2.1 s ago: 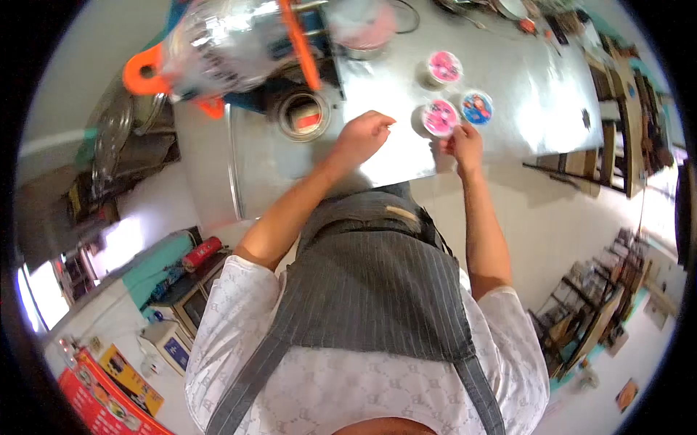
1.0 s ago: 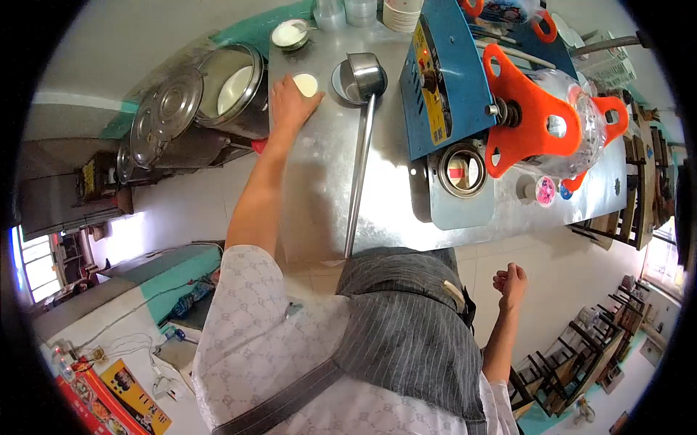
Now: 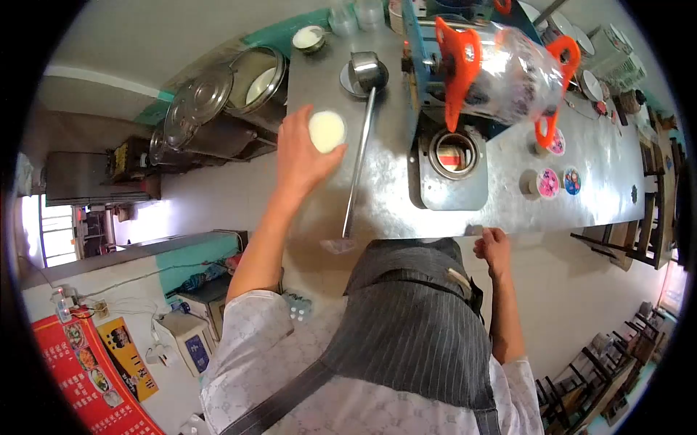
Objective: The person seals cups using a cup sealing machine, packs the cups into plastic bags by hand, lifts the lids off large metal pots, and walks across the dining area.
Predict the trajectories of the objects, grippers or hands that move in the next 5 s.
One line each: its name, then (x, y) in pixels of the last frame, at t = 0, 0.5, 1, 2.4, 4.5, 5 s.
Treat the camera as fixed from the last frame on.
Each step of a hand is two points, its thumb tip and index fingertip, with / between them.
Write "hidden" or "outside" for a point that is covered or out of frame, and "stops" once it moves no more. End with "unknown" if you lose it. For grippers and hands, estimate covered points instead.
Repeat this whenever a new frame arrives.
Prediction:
plastic cup of soy milk (blue film lid): (326, 130) (449, 183) (470, 153) (460, 137) stops
left hand: (340, 146)/(308, 106) (450, 205)/(445, 152) (469, 173)/(468, 127) (463, 154)/(454, 119) unknown
right hand: (486, 229)/(482, 232) (464, 218)/(455, 219) (459, 210)/(455, 209) (458, 190)/(453, 193) unknown

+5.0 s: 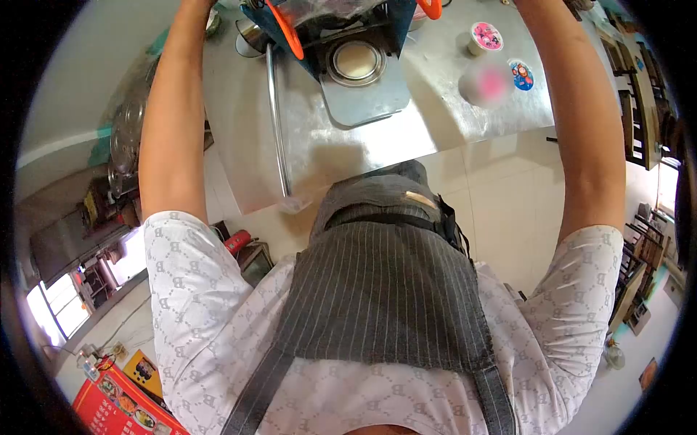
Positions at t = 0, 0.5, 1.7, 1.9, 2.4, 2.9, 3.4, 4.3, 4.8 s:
grey sliding sealer tray: (365, 98) (365, 98) (365, 98) (365, 98) (364, 99) (363, 90) (357, 58) (346, 51) (349, 47)
film roll with orange end plates: hidden (344, 4) outside outside outside outside outside outside outside

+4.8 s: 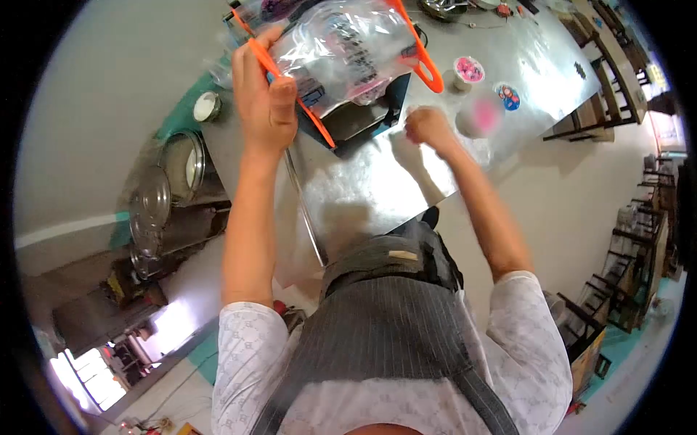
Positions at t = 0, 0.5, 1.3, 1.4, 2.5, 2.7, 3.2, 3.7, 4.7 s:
plastic cup of soy milk (blue film lid): (360, 126) (360, 126) (360, 126) (360, 126) (360, 126) (360, 126) (360, 126) (360, 126) (377, 138)
grey sliding sealer tray: (354, 120) (354, 120) (354, 120) (354, 120) (354, 120) (354, 120) (360, 129) (385, 174) (383, 179)
metal sealer lever with black grip: hidden hidden (439, 83) (441, 85) outside outside stops

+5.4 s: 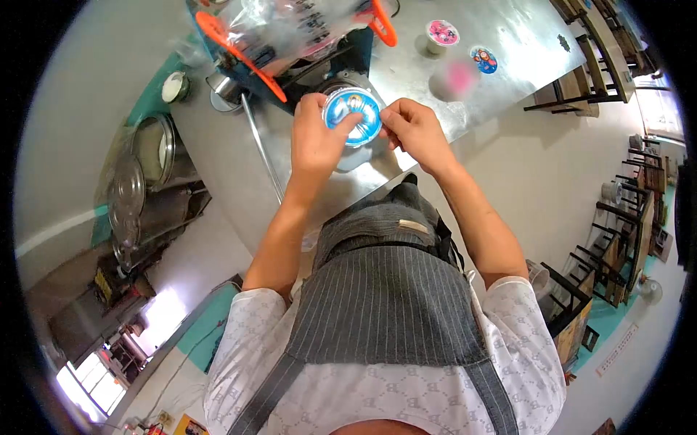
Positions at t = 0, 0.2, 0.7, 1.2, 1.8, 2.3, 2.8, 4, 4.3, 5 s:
plastic cup of soy milk (blue film lid): (352, 116) (389, 116) (514, 61) (470, 44) (497, 41) stops
clear plastic bag: hidden hidden hidden hidden hidden (552, 69) (558, 74) (565, 41) (558, 47) (583, 61)
left hand: (357, 116)/(327, 104) (389, 109)/(372, 97) (519, 50)/(512, 43) (484, 40)/(470, 29) (547, 64)/(549, 58) (567, 101)/(569, 100) (578, 99)/(579, 98) (559, 34)/(561, 40) (548, 43)/(549, 48) (578, 49)/(573, 55)
right hand: (383, 111)/(382, 121) (427, 112)/(423, 120) (549, 63)/(545, 69) (515, 48)/(510, 50) (562, 94)/(560, 101) (551, 73)/(550, 73) (556, 85)/(556, 86) (575, 56)/(567, 58) (571, 56)/(567, 64) (590, 73)/(587, 78)

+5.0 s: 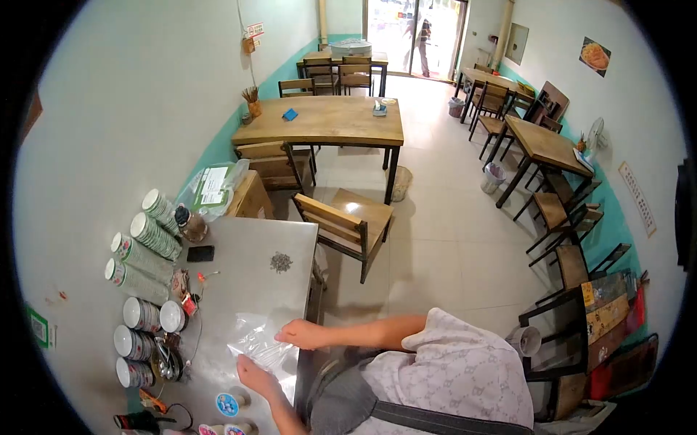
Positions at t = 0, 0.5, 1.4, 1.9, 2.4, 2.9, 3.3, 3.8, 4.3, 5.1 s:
sealed cup with pink lid: (208, 430) (208, 430) (208, 430) (208, 430) (216, 434) (152, 431) outside (202, 426) stops
clear plastic bag: (261, 346) (281, 350) (265, 417) outside outside outside (209, 427) (211, 422) (208, 422) (203, 434)
left hand: (240, 357)/(251, 357) (303, 351)/(295, 359) outside outside outside outside outside outside outside outside
right hand: (278, 344)/(289, 340) (301, 341)/(302, 338) (258, 394)/(242, 398) outside outside outside outside outside/(164, 431) (162, 434)/(161, 430) outside

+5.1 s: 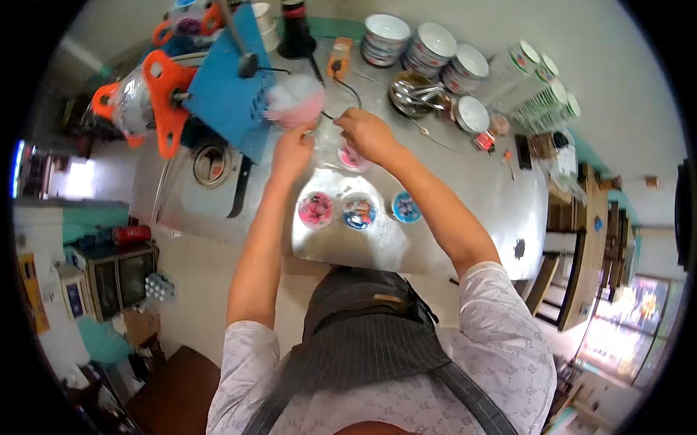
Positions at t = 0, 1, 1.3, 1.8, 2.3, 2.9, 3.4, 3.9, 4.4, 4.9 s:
left hand: (307, 142)/(312, 129) (464, 311)/(468, 310) (453, 323)/(456, 322) (468, 327)/(470, 325) (467, 328)/(469, 325) (439, 282)/(442, 278) (439, 272)/(444, 269) (465, 307)/(467, 307) (454, 320)/(456, 318) (477, 327)/(481, 324)
right hand: (344, 137)/(343, 132) (486, 278)/(491, 280) (495, 270)/(496, 267) (476, 289)/(475, 289) (495, 284)/(490, 290) (496, 121)/(504, 119) (509, 130)/(512, 131) (505, 281)/(498, 287) (496, 265)/(495, 263) (463, 300)/(463, 297)

